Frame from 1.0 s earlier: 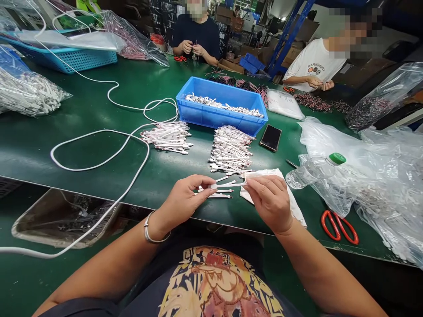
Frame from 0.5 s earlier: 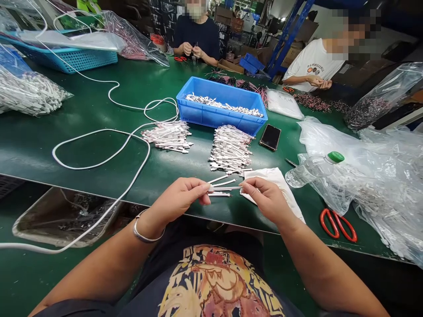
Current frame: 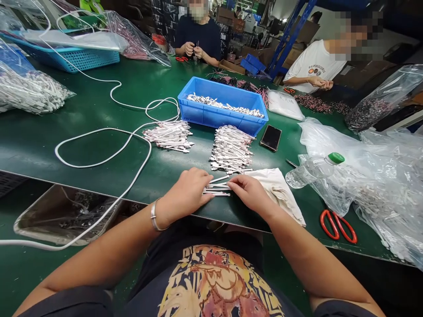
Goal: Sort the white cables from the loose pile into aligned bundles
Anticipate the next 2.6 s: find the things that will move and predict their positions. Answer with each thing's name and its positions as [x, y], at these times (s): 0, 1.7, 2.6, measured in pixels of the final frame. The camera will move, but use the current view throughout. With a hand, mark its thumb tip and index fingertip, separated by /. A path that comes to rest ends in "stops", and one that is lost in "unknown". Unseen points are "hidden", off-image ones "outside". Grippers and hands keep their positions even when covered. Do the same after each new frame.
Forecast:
small bunch of short white cables: [217, 186] [196, 161] [170, 133]
left hand: [213, 194]/[214, 181] [203, 158]/[210, 154] [180, 179]/[184, 171]
right hand: [230, 182]/[229, 186] [216, 164]/[210, 151] [175, 139]/[173, 139]

